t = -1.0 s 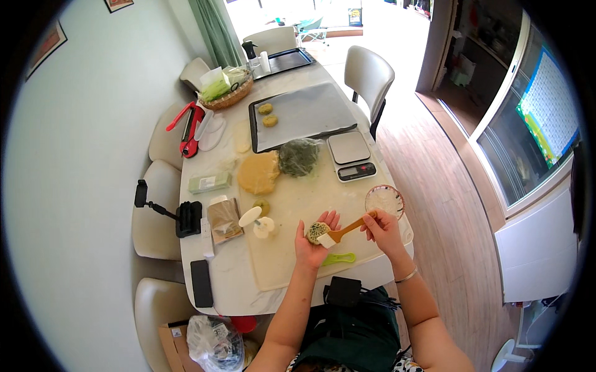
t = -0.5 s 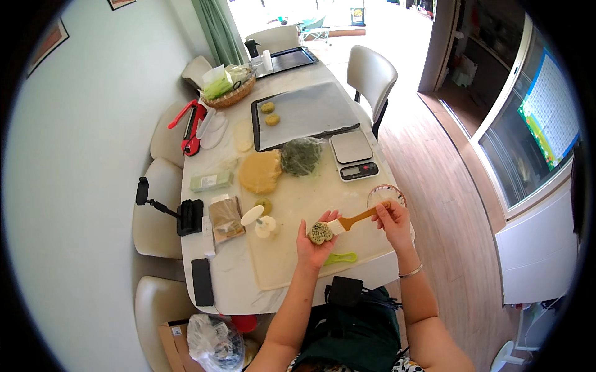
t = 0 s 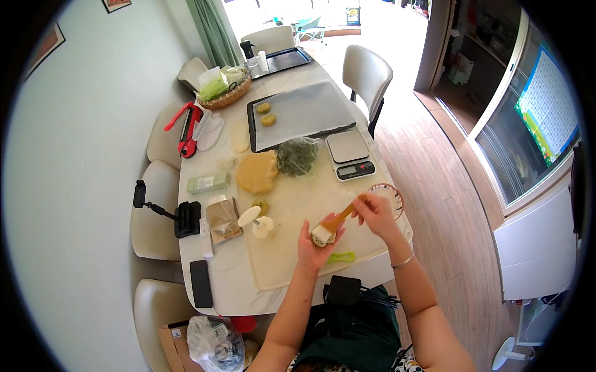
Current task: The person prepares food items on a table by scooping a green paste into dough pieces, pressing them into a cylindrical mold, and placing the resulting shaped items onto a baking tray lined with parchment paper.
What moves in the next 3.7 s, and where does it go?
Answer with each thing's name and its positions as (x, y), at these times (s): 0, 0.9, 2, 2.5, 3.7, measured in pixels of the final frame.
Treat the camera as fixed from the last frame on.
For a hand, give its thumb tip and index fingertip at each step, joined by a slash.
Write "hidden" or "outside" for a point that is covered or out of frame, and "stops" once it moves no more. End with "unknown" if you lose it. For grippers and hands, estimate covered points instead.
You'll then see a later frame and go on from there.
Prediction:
wooden-handled pastry brush: (339, 219) (333, 226) (342, 231) (354, 228) (361, 209)
left hand: (305, 220)/(332, 213) (304, 219)/(328, 210) (297, 222)/(316, 209) (303, 222)/(326, 209) (309, 220)/(339, 217)
right hand: (359, 198)/(357, 204) (354, 208)/(353, 213) (357, 222)/(358, 223) (368, 221)/(368, 221) (379, 186)/(374, 195)

